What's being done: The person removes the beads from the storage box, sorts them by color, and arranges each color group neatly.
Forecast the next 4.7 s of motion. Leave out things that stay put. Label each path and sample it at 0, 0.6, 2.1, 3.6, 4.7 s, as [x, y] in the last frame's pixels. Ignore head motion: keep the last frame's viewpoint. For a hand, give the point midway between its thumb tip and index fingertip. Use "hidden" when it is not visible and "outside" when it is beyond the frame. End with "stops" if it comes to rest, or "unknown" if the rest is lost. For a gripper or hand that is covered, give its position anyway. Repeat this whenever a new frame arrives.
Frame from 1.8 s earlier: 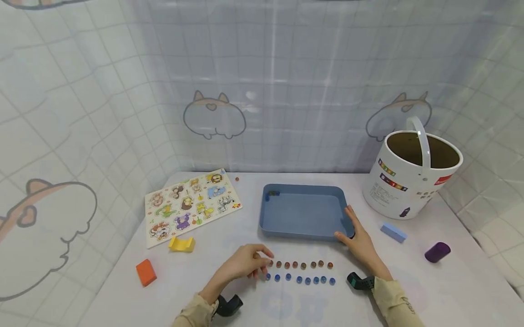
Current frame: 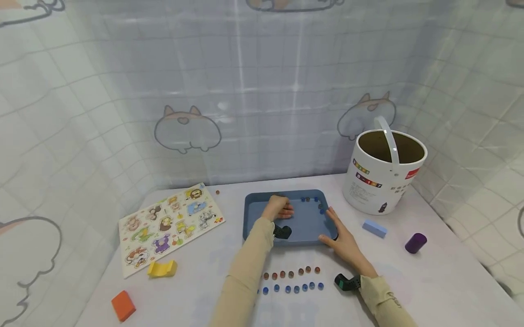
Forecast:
left hand: [284, 204] [326, 231] [225, 266] [311, 220] [316, 234]

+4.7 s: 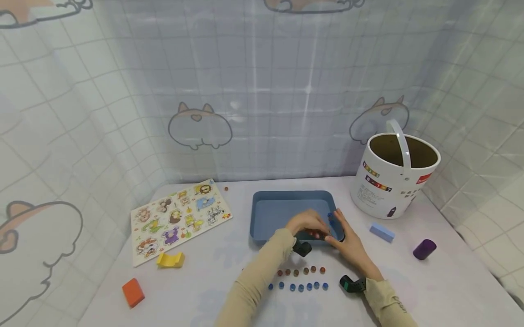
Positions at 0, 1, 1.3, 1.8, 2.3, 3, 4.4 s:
blue glass bead: hidden [249, 279] [253, 287] stops
left hand: [323, 234] [243, 285] [246, 292] [270, 241] [316, 209] [325, 220] [231, 270]

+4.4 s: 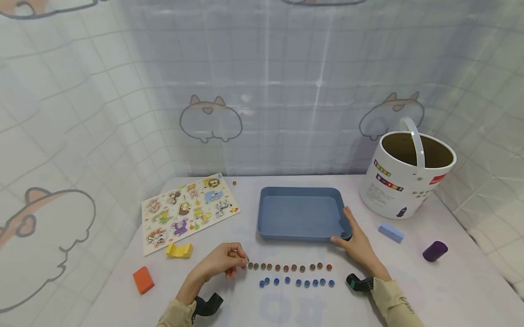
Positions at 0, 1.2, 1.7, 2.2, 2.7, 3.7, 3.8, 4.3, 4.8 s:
red glass bead: hidden hidden hidden hidden hidden [248, 248] [245, 254] [244, 264] [244, 265]
left hand: [239, 264] [255, 287] [287, 230] [333, 233] [338, 234] [244, 251] [239, 260] [237, 270] [258, 235]

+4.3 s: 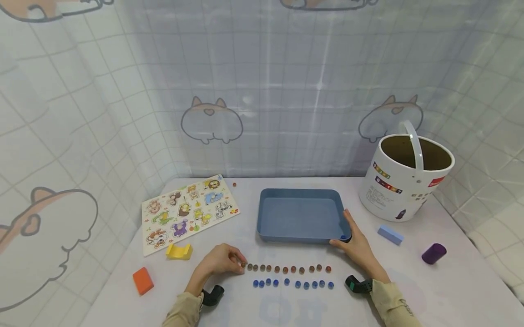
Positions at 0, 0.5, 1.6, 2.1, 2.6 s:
left hand: [237, 271] [257, 236] [338, 235] [324, 220] [266, 221]

